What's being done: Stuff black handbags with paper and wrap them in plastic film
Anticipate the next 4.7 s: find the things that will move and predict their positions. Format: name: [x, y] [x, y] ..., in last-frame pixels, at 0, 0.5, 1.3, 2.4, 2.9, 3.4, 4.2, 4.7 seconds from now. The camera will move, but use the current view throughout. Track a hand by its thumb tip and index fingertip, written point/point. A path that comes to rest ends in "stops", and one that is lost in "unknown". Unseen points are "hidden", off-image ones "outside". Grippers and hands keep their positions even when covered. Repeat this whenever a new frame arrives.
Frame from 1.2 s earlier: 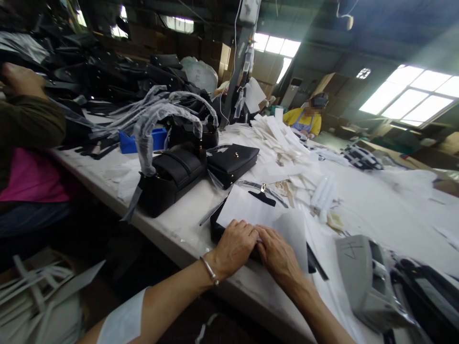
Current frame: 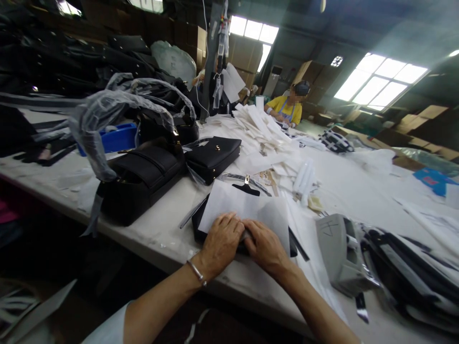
right hand: [250, 235]/[239, 226] [248, 238]/[243, 228] [253, 224]/[252, 222] [251, 226]/[246, 226] [248, 227]/[244, 228] stops

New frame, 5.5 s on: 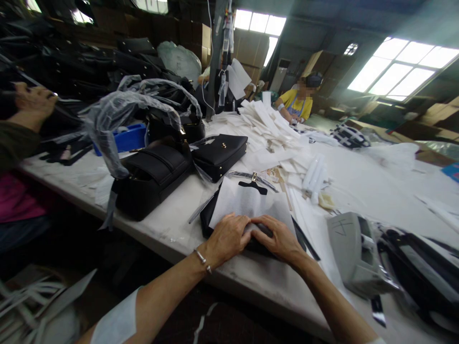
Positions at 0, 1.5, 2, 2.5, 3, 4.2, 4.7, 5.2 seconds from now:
left hand: [249, 232]/[252, 225] [245, 219]/[248, 222] [245, 218]/[247, 222] [244, 219]/[249, 221] [242, 221]/[250, 222] [240, 215]/[247, 213] [240, 217]/[248, 216] [243, 222]/[251, 223]
right hand: [254, 230]/[249, 223] [254, 223]/[253, 226] [254, 223]/[253, 225] [251, 221]/[252, 222] [255, 223]/[254, 221] [250, 216]/[256, 221] [248, 219]/[257, 228] [249, 219]/[249, 224]

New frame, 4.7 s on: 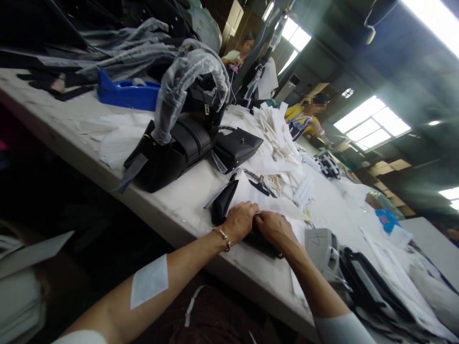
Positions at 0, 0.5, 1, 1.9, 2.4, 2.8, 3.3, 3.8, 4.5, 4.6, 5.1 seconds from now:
thin white wrapping sheet: [263, 203] [267, 206] [268, 210] [265, 211] [262, 211] [264, 211] [262, 209] [262, 213] [264, 217] [263, 217] [259, 219]
left hand: [251, 212]/[258, 213] [253, 217]/[259, 219] [252, 224]/[260, 228] [260, 224]/[261, 227] [253, 223]/[253, 224] [253, 225]/[256, 224] [257, 227]/[259, 225] [258, 227]/[261, 221] [260, 220]/[260, 221] [259, 211]/[260, 210] [257, 216]/[256, 213]
right hand: [258, 216]/[262, 225] [265, 216]/[262, 220] [267, 223]/[261, 224] [257, 225]/[255, 228] [258, 226]/[258, 228] [261, 228]/[258, 231] [266, 226]/[258, 226] [272, 205]/[267, 204] [255, 213]/[249, 206] [255, 213]/[249, 206] [258, 214]/[252, 210]

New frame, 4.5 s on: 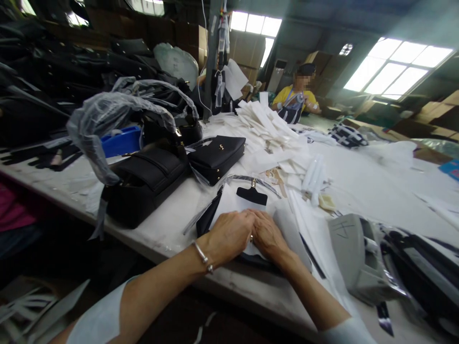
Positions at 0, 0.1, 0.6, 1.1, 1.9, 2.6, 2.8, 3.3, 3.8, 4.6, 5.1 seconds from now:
black handbag with gold clasp: [248, 226] [248, 226] [248, 226] [248, 226] [246, 232] stops
thin white wrapping sheet: [256, 224] [256, 223] [254, 227] [254, 226] [253, 229] [253, 234] [252, 232] [257, 232] [252, 233] stops
left hand: [247, 229]/[249, 230] [246, 218]/[249, 217] [249, 224]/[250, 220] [247, 219]/[247, 219] [253, 232]/[250, 219] [253, 226]/[250, 222] [253, 226]/[250, 219] [255, 235]/[255, 232] [248, 234]/[252, 224] [248, 230]/[251, 227] [248, 230]/[253, 228]
right hand: [248, 221]/[242, 213] [248, 220]/[243, 214] [251, 221]/[246, 217] [251, 220]/[248, 219] [254, 192]/[253, 186] [254, 198]/[256, 196] [250, 199]/[256, 196] [248, 202]/[255, 191] [252, 200]/[255, 192] [257, 229]/[251, 222] [259, 234]/[253, 223]

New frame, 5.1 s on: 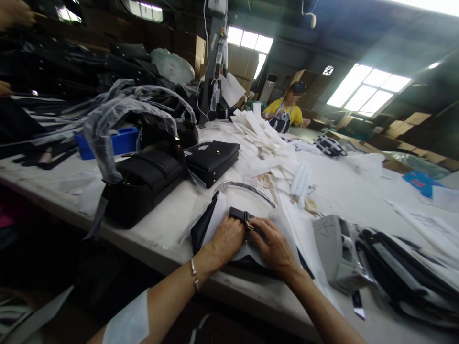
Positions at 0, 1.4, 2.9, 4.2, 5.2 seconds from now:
left hand: [243, 229]/[247, 228] [248, 271]/[249, 249] [241, 273]/[248, 255] [240, 254]/[252, 244] [227, 228]/[229, 210]
right hand: [253, 232]/[248, 222] [255, 250]/[244, 242] [246, 239]/[248, 244] [265, 218]/[264, 219] [248, 231]/[253, 216]

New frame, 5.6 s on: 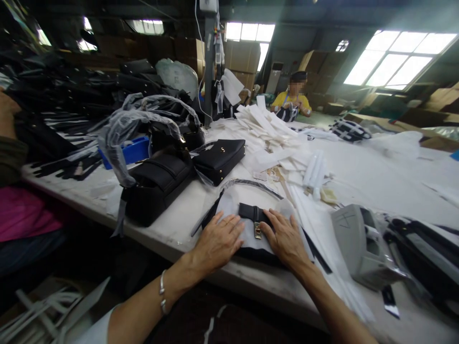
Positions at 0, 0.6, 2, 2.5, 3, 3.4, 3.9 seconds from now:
thin white wrapping sheet: [258, 228] [258, 229] [258, 227] [257, 226] [256, 225] [243, 224] [250, 226]
white foam strip: hidden hidden [272, 157] [272, 157] [307, 131] [242, 225] [237, 203]
left hand: [243, 240]/[246, 224] [241, 243]/[245, 227] [252, 241]/[259, 230] unknown
right hand: [262, 223]/[264, 211] [263, 223]/[264, 212] [277, 187]/[275, 189] [277, 153]/[281, 152] [315, 124]/[315, 118] [258, 233]/[240, 222] [258, 211]/[248, 208]

